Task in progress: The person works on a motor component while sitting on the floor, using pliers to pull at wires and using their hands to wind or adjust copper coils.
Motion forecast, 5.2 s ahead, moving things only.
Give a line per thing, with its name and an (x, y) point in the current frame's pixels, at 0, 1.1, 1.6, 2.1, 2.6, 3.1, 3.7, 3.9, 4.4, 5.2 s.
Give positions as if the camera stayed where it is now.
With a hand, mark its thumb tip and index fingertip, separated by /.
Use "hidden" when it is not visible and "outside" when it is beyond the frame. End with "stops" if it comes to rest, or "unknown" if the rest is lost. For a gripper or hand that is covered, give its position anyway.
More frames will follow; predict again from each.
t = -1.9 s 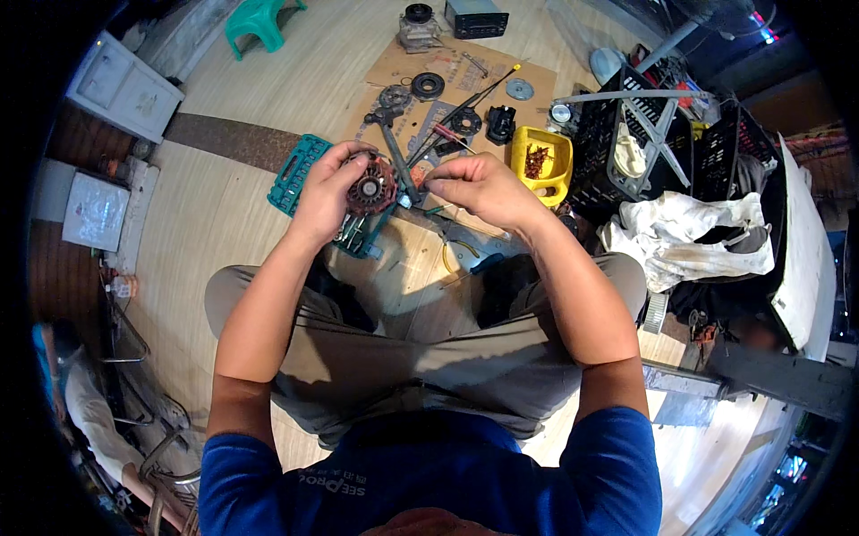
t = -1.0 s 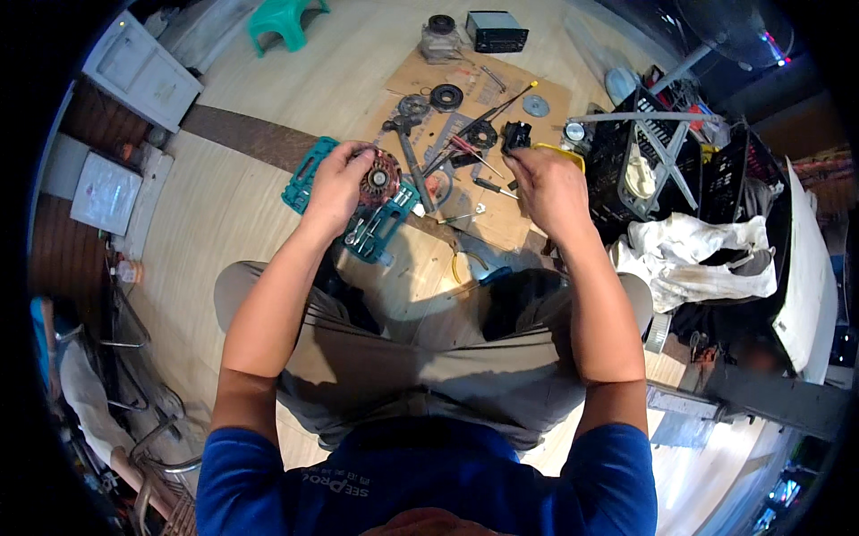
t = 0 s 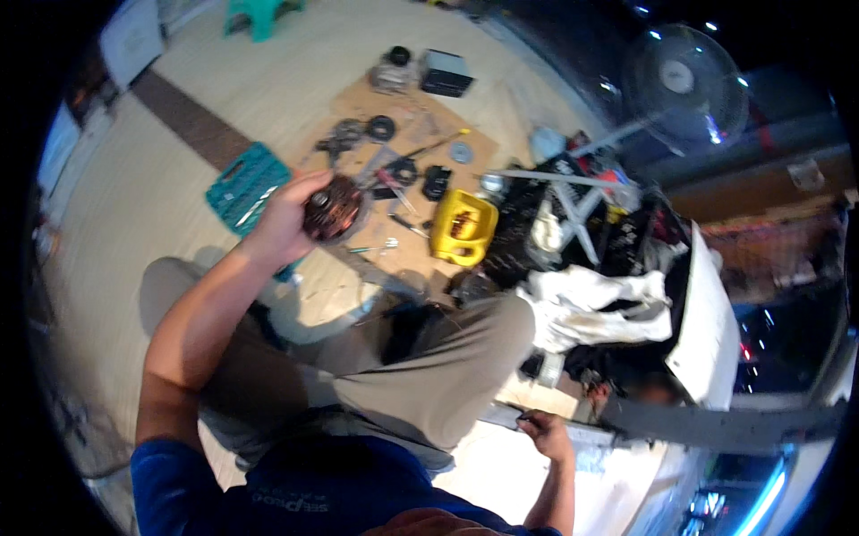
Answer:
copper-wound motor armature: (333, 210) (316, 214) (315, 215) (325, 225) (309, 199) (293, 197) (332, 225) (321, 189) (301, 170) (294, 149)
left hand: (325, 174)/(348, 177) (295, 175)/(312, 172) (309, 181)/(328, 182) (325, 192)/(339, 190) (305, 171)/(316, 171) (291, 168)/(303, 175) (340, 194)/(343, 200) (316, 162)/(322, 165) (292, 141)/(312, 145) (276, 126)/(296, 130)
right hand: (520, 423)/(521, 422) (339, 209)/(320, 224) (347, 245)/(346, 247) (367, 241)/(364, 246) (361, 245)/(360, 245) (393, 240)/(389, 235) (447, 238)/(448, 234) (439, 253)/(438, 249) (465, 234)/(463, 231) (502, 374)/(498, 383)

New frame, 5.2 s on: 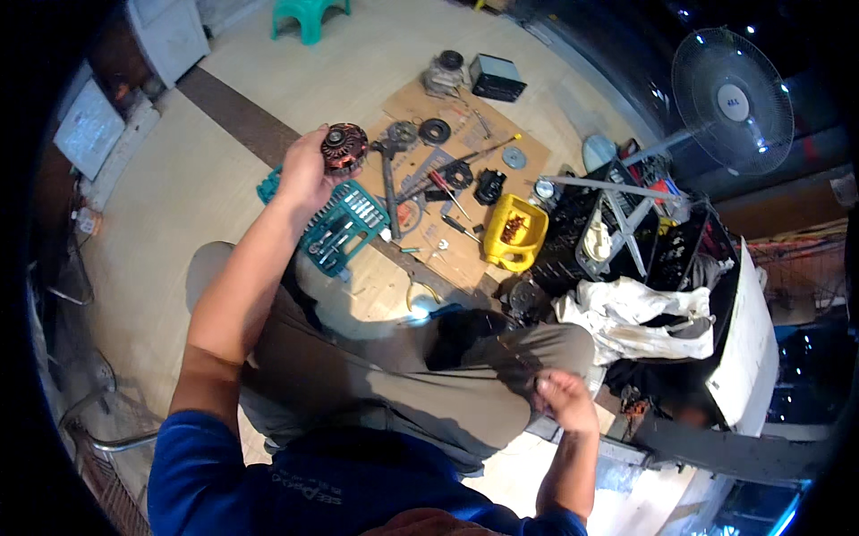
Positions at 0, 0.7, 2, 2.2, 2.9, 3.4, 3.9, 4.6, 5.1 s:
copper-wound motor armature: (344, 149) (316, 152) (386, 225) (378, 226) (377, 198) (379, 216) (336, 148) (383, 215) (377, 192)
left hand: (325, 125)/(345, 130) (308, 145)/(321, 146) (381, 191)/(396, 192) (370, 192)/(386, 190) (363, 167)/(381, 171) (383, 187)/(390, 194) (312, 127)/(333, 130) (395, 191)/(397, 196) (365, 166)/(381, 170)
right hand: (541, 379)/(536, 389) (557, 493)/(556, 498) (409, 242)/(394, 246) (406, 258)/(396, 262) (437, 277)/(434, 273) (506, 228)/(509, 225) (505, 259)/(506, 255) (609, 352)/(607, 353) (526, 471)/(518, 478)

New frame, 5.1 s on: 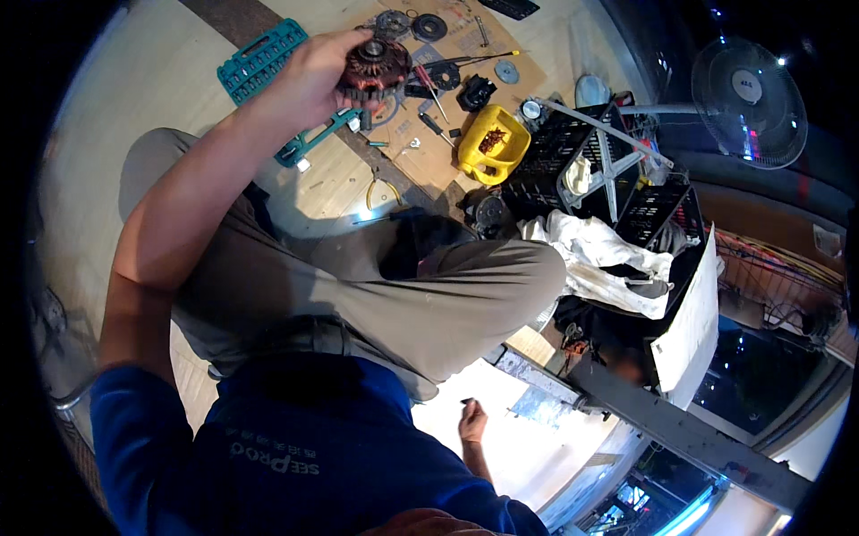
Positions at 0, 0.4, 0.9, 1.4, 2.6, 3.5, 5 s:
copper-wound motor armature: (373, 68) (393, 115) (384, 104) (390, 93) (402, 93) (409, 92) (396, 67)
left hand: (368, 36)/(384, 46) (395, 77)/(406, 86) (377, 65)/(396, 75) (374, 54)/(402, 68) (388, 67)/(407, 70) (394, 67)/(410, 59) (379, 48)/(409, 33)
right hand: (472, 398)/(462, 403) (537, 348)/(528, 349) (397, 138)/(388, 136) (397, 136)/(390, 139) (397, 147)/(390, 142) (412, 149)/(403, 145) (398, 164)/(391, 168)

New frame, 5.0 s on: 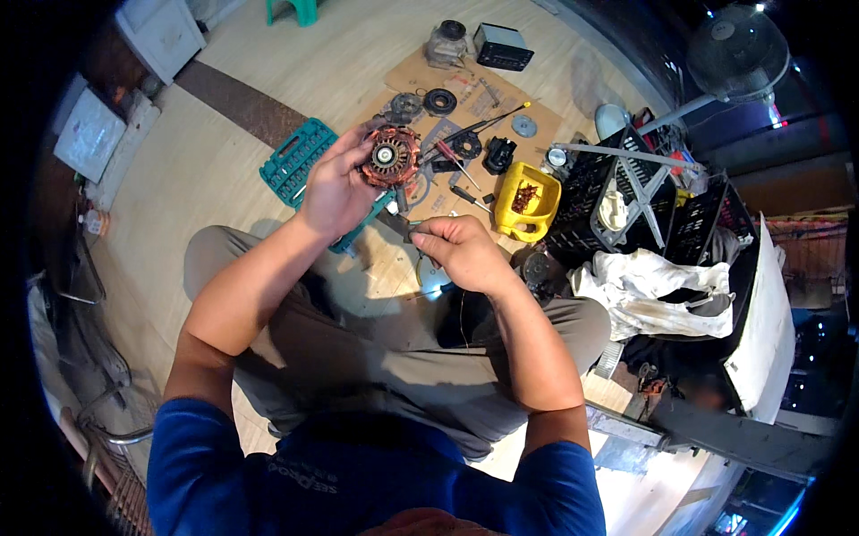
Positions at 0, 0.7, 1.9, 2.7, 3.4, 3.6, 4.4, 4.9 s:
copper-wound motor armature: (388, 157) (409, 196) (418, 194) (416, 197) (414, 200) (412, 200) (419, 193) (418, 207)
left hand: (367, 144)/(392, 123) (390, 179)/(413, 156) (399, 173)/(420, 156) (400, 177)/(419, 158) (403, 185)/(423, 161) (405, 185)/(425, 165) (420, 201)/(426, 172) (430, 232)/(428, 190)
right hand: (413, 240)/(410, 245) (431, 216)/(430, 197) (445, 202)/(436, 197) (448, 202)/(435, 197) (443, 206)/(433, 201) (442, 208)/(431, 201) (452, 197)/(448, 189) (448, 210)/(447, 194)

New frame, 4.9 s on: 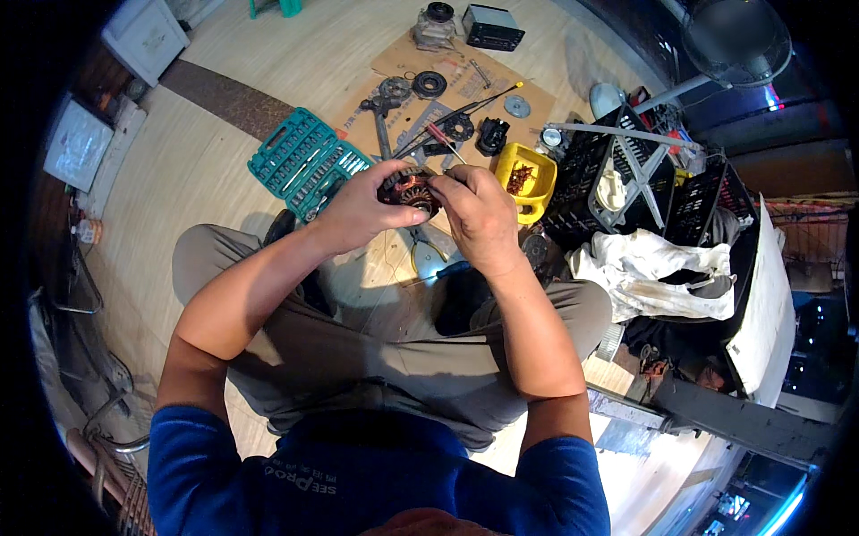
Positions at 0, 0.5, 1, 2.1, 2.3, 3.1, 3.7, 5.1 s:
copper-wound motor armature: (408, 193) (410, 196) (412, 198) (415, 213) (417, 203) (422, 179) (430, 184) (412, 159)
left hand: (422, 218)/(418, 174) (421, 215)/(416, 180) (419, 210)/(423, 179) (424, 215)/(430, 197) (388, 149)/(432, 177) (373, 134)/(428, 159) (397, 161)/(424, 164) (386, 145)/(409, 136)
right hand: (439, 195)/(437, 178) (444, 199)/(440, 178) (452, 186)/(456, 175) (427, 200)/(434, 184) (440, 175)/(438, 169) (432, 191)/(443, 156) (432, 193)/(443, 156) (431, 206)/(440, 164)

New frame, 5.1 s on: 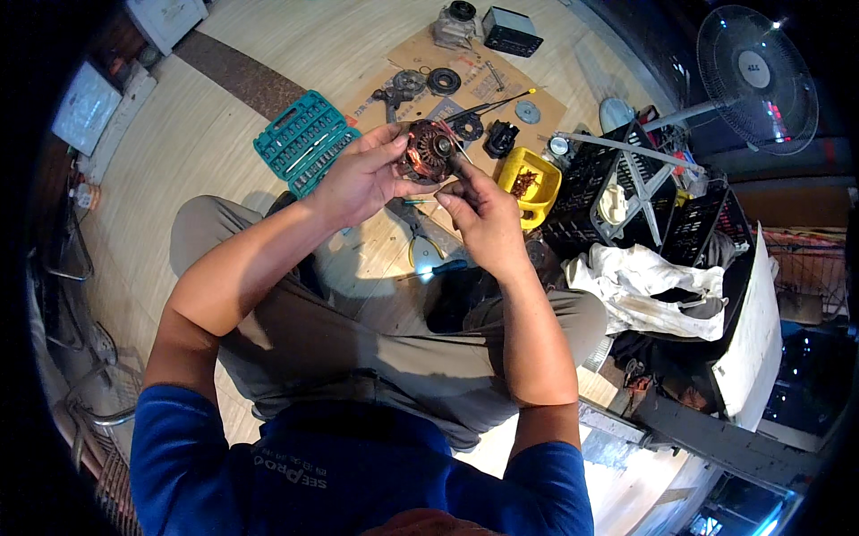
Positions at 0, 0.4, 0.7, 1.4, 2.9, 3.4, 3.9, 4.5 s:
copper-wound motor armature: (427, 151) (427, 152) (437, 163) (440, 167) (427, 173) (428, 167) (442, 160) (446, 152)
left hand: (403, 135)/(426, 128) (407, 138)/(425, 125) (411, 147)/(425, 137) (423, 168)/(421, 147) (437, 166)/(401, 165) (426, 169)/(410, 145) (425, 182)/(437, 136) (417, 161)/(444, 131)
right hand: (441, 200)/(453, 159) (448, 196)/(464, 165) (427, 206)/(465, 148) (450, 191)/(441, 160) (463, 185)/(425, 185) (456, 182)/(431, 170) (436, 197)/(462, 153) (441, 194)/(482, 146)

